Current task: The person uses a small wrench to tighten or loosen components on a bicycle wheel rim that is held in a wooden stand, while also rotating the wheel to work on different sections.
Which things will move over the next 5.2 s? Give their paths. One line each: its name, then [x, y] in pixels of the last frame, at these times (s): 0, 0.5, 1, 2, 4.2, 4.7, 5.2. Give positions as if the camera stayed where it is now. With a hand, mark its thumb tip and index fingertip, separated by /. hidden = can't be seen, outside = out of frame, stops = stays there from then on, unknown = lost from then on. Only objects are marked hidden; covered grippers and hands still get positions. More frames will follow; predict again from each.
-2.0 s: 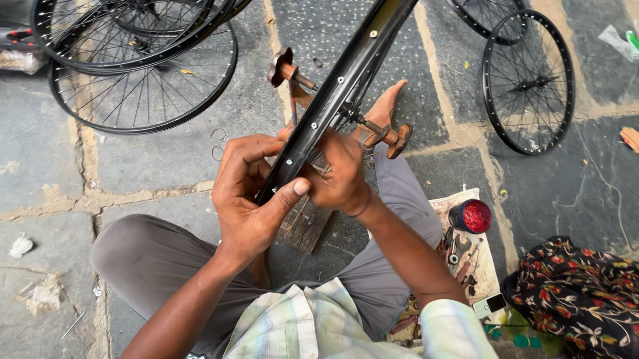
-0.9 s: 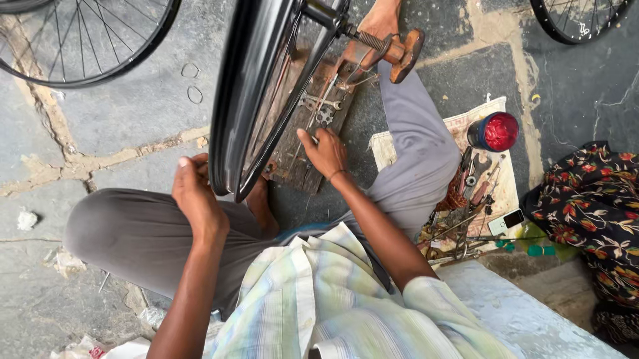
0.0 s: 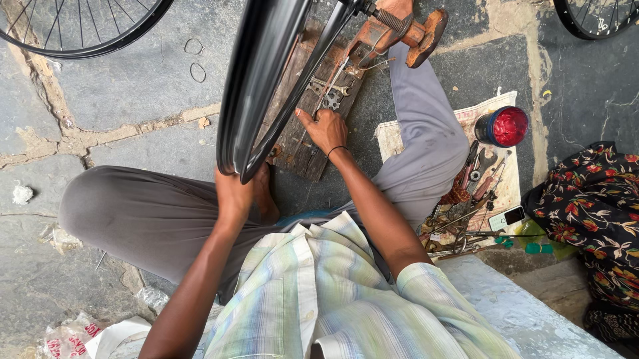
black spoked bicycle wheel: [278, 80] [261, 79] [246, 92] [252, 85] [320, 51] [309, 53] [330, 56]
left hand: [255, 158]/[252, 154] [258, 160]/[253, 142] [204, 163]/[191, 147] [251, 164]/[243, 147] [349, 102]/[334, 63] [361, 99]/[348, 57] [327, 106]/[303, 63]
right hand: [296, 114]/[319, 131] [292, 108]/[314, 126] [281, 99]/[305, 118] [295, 106]/[319, 121] [203, 97]/[216, 87] [178, 121]/[190, 106] unknown

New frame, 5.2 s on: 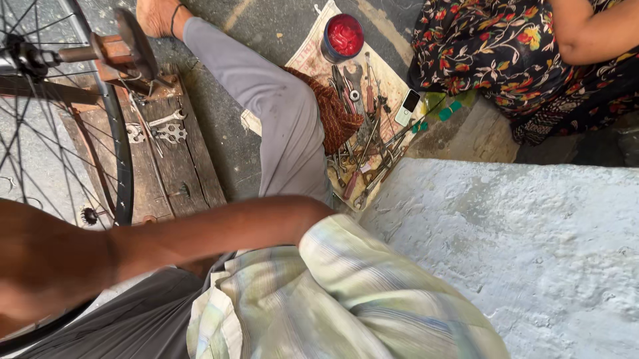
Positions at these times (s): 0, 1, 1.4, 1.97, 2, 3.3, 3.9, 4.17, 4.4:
black spoked bicycle wheel: [55, 140] [78, 190] [134, 166] [148, 155] [149, 155] [64, 214] [87, 199] [105, 191] [89, 193]
small round metal spoke wrench: hidden [224, 168] [214, 184] [196, 211] [188, 222] [131, 297] [146, 267] [161, 256] [159, 275]
left hand: [107, 177]/[34, 167] outside/[18, 268] [126, 208]/[129, 213] [139, 214]/[145, 211] [140, 212]/[145, 210] [145, 207]/[143, 209] [147, 207]/[145, 211] [146, 206]/[143, 212] [141, 206]/[143, 208]

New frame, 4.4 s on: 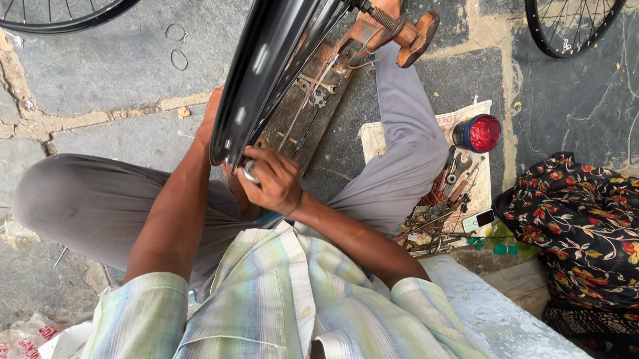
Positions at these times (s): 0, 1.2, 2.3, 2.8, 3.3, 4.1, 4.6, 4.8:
black spoked bicycle wheel: [272, 70] [333, 27] [353, 19] [356, 37] [358, 43] [349, 39] [361, 37] [354, 35]
left hand: [248, 101]/[246, 104] [282, 191]/[251, 143] [300, 189]/[264, 118] [301, 201]/[272, 132] [310, 199]/[284, 150] [301, 203]/[282, 134] [306, 195]/[278, 129] [302, 204]/[289, 131]
right hand: [242, 166]/[256, 169] [284, 170]/[259, 123] [334, 124]/[331, 81] [280, 155]/[305, 125] [319, 159]/[317, 104] [311, 164]/[322, 110] [282, 158]/[313, 131] [295, 176]/[326, 143]

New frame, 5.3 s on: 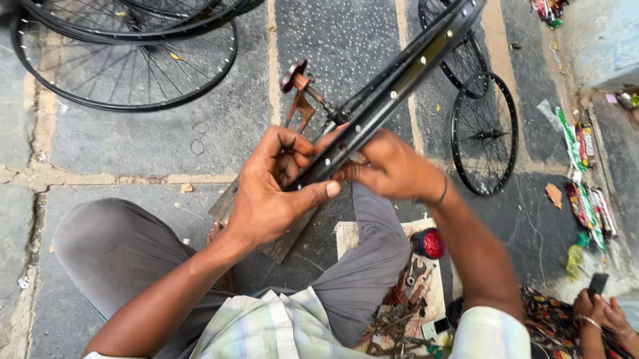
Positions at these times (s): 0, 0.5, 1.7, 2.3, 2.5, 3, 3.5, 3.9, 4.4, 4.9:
black spoked bicycle wheel: [384, 90] [385, 100] [396, 109] [317, 128] [300, 128] [268, 140] [270, 142] [268, 142] [289, 136] [293, 133]
small round metal spoke wrench: hidden hidden [359, 130] [344, 186] [326, 195] [320, 197] [317, 197] [298, 191] [258, 205] [259, 209]
left hand: [335, 187]/[311, 153] [344, 180]/[326, 131] [358, 159]/[342, 112] [225, 142]/[239, 144] [205, 108]/[220, 117] [241, 154]/[239, 152] [247, 158]/[244, 154] stops
right hand: [333, 176]/[319, 147] [349, 151]/[363, 136] [356, 135]/[365, 121] [345, 188]/[343, 190] [324, 200]/[323, 205] [319, 197]/[317, 203] [315, 197]/[315, 203] [296, 197]/[298, 198] [246, 200]/[261, 204] [249, 201]/[265, 209]

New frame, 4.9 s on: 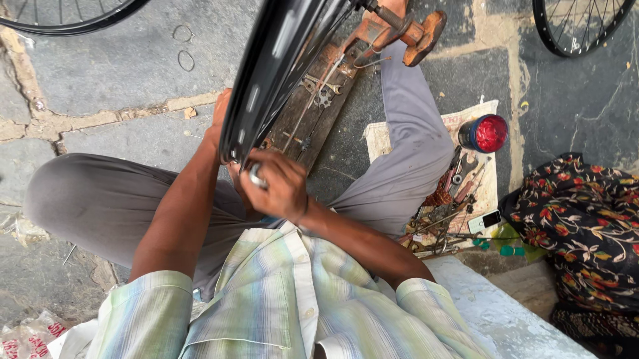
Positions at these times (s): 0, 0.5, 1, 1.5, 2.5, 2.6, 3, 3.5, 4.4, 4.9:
black spoked bicycle wheel: [278, 70] [272, 66] [267, 69] [272, 66] [333, 47] [337, 41] [374, 44] [364, 45] [373, 45] [360, 48]
small round metal spoke wrench: [258, 176] [251, 177] [264, 154] [262, 171] hidden hidden hidden hidden hidden [364, 115]
left hand: [252, 104]/[249, 99] [255, 105]/[251, 101] [258, 104]/[252, 101] [260, 102]/[251, 100] [289, 210]/[260, 145] [294, 206]/[266, 147] [299, 221]/[288, 150] [299, 219]/[273, 162] [306, 208]/[277, 142] [303, 185]/[284, 132]
right hand: [245, 168]/[264, 174] [228, 167]/[258, 179] [253, 155]/[266, 152] [251, 165]/[267, 168] [300, 172]/[281, 118] [287, 160]/[282, 120] [302, 194]/[323, 159] [285, 179]/[304, 142] [284, 166]/[312, 128] [359, 137]/[377, 103]

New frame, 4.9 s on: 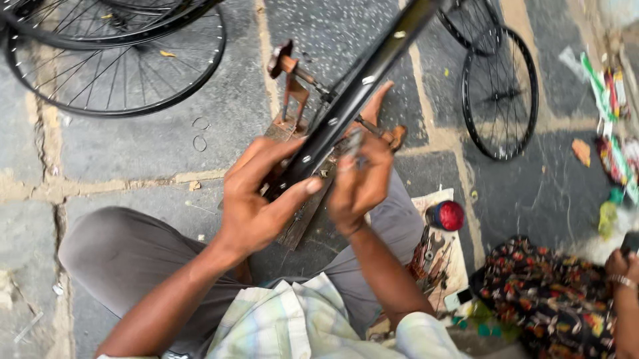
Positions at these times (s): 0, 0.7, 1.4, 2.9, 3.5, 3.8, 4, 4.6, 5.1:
black spoked bicycle wheel: [354, 98] [357, 92] [357, 93] [284, 127] [290, 127] [283, 128] [281, 128] [284, 128] [286, 127]
small round metal spoke wrench: [353, 145] [425, 87] [426, 88] [321, 186] hidden hidden hidden hidden hidden
left hand: [311, 188]/[299, 150] [298, 172]/[296, 165] [299, 172]/[297, 163] [184, 143]/[201, 152] [196, 139]/[212, 149] [225, 186]/[227, 184] [254, 203]/[248, 199] [264, 193]/[256, 189] [262, 192]/[255, 195]
right hand: [350, 159]/[362, 138] [420, 90]/[417, 95] [421, 91]/[417, 97] [322, 187]/[318, 192] [292, 166]/[306, 183] [283, 158]/[300, 177] stops

